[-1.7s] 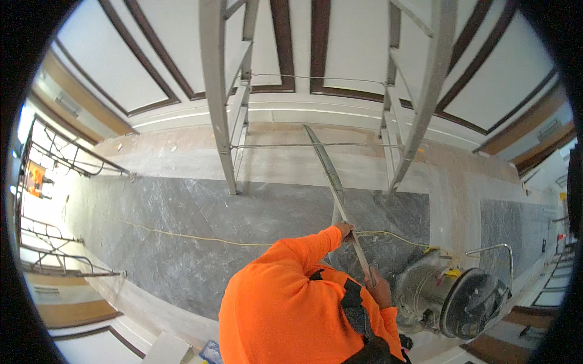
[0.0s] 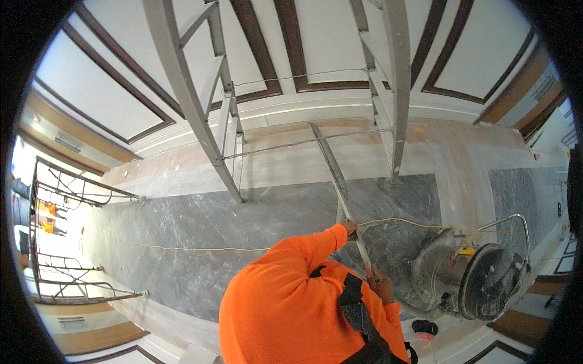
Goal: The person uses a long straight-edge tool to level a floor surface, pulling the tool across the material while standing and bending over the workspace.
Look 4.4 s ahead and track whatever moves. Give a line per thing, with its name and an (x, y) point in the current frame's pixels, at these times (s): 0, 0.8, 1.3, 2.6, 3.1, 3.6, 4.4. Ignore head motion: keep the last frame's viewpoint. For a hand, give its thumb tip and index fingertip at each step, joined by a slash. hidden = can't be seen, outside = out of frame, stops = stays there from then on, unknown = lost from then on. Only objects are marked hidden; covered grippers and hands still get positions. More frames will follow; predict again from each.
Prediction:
long metal pole with grey vacuum hose and nozzle attached: (342, 197) (298, 195) (295, 190) (378, 208) (379, 210) (381, 198) (383, 226)
left hand: (358, 226)/(357, 228) (323, 222)/(323, 217) (316, 214)/(316, 208) (375, 248)/(375, 245) (374, 249)/(379, 246) (369, 235)/(370, 238) (377, 259)/(394, 248)
right hand: (367, 276)/(374, 265) (345, 255)/(348, 243) (338, 243)/(341, 232) (373, 288)/(379, 281) (372, 285)/(380, 275) (375, 268)/(381, 257) (378, 312)/(386, 305)

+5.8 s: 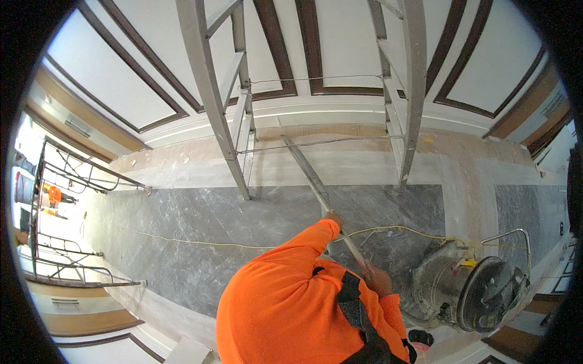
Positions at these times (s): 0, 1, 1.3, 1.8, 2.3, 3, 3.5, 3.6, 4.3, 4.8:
long metal pole with grey vacuum hose and nozzle attached: (326, 205) (310, 202) (303, 196) (309, 205) (329, 207) (371, 221) (382, 226) (377, 225) (323, 207) (329, 209)
left hand: (338, 227)/(339, 224) (327, 225)/(326, 221) (320, 219)/(319, 215) (327, 230)/(327, 226) (344, 236)/(344, 232) (370, 250)/(372, 248) (379, 255)/(380, 253) (375, 253)/(377, 251) (340, 232)/(340, 226) (346, 236)/(345, 231)
right hand: (362, 274)/(365, 260) (355, 265)/(358, 256) (346, 257)/(349, 247) (358, 268)/(359, 256) (366, 282)/(371, 268) (376, 303)/(385, 292) (377, 306)/(385, 298) (377, 305)/(384, 295) (363, 279)/(366, 265) (369, 281)/(373, 267)

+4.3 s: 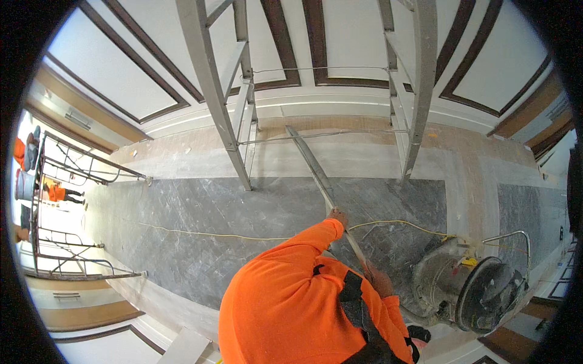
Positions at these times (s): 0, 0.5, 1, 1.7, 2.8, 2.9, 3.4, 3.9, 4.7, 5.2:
long metal pole with grey vacuum hose and nozzle attached: (329, 200) (335, 202) (369, 216) (388, 227) (364, 217) (361, 217) (338, 209) (319, 209) (330, 211) (355, 216)
left hand: (345, 225)/(345, 220) (350, 230)/(350, 225) (370, 246)/(372, 242) (380, 255)/(380, 252) (365, 252)/(367, 248) (363, 250)/(364, 246) (348, 238)/(349, 232) (333, 231)/(335, 226) (345, 238)/(346, 234) (361, 245)/(363, 241)
right hand: (365, 275)/(369, 261) (371, 277)/(375, 263) (374, 301)/(383, 288) (372, 309)/(383, 300) (372, 305)/(379, 295) (371, 304)/(378, 293) (369, 288)/(373, 274) (363, 275)/(363, 263) (371, 286)/(373, 272) (376, 299)/(383, 285)

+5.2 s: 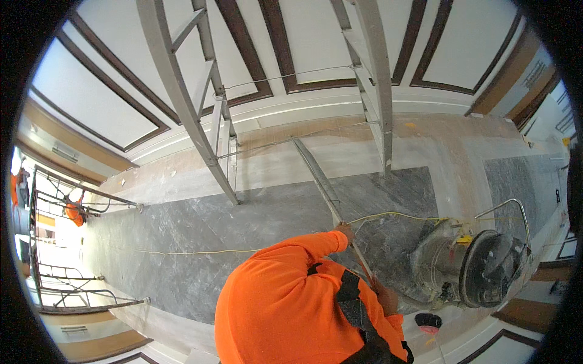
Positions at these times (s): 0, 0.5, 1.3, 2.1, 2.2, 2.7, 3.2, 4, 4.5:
long metal pole with grey vacuum hose and nozzle attached: (336, 212) (355, 220) (375, 226) (352, 222) (354, 221) (329, 217) (302, 214) (331, 210) (368, 220)
left hand: (349, 240)/(350, 236) (360, 250)/(360, 246) (374, 255)/(375, 252) (360, 252)/(361, 248) (360, 252)/(360, 248) (341, 242)/(340, 236) (320, 234)/(320, 227) (342, 237)/(347, 230) (368, 251)/(372, 246)
right hand: (372, 289)/(375, 275) (377, 303)/(383, 290) (379, 307)/(385, 299) (380, 304)/(382, 295) (379, 303)/(381, 293) (366, 287)/(369, 275) (354, 268)/(353, 253) (368, 281)/(372, 267) (375, 304)/(385, 291)

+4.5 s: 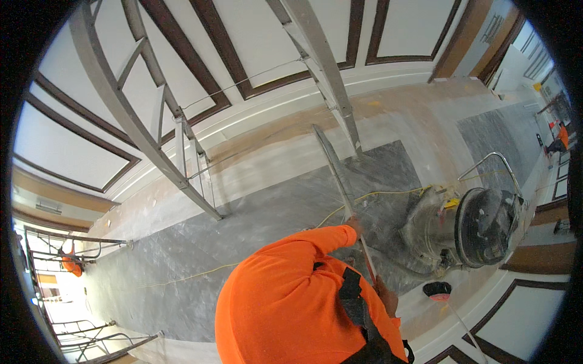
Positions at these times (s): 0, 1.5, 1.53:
long metal pole with grey vacuum hose and nozzle attached: (350, 207) (305, 213) (303, 213)
left hand: (357, 237)/(361, 232) (327, 239)/(328, 233) (326, 238)/(327, 232)
right hand: (374, 288)/(380, 274) (364, 276)/(366, 262) (363, 275)/(365, 261)

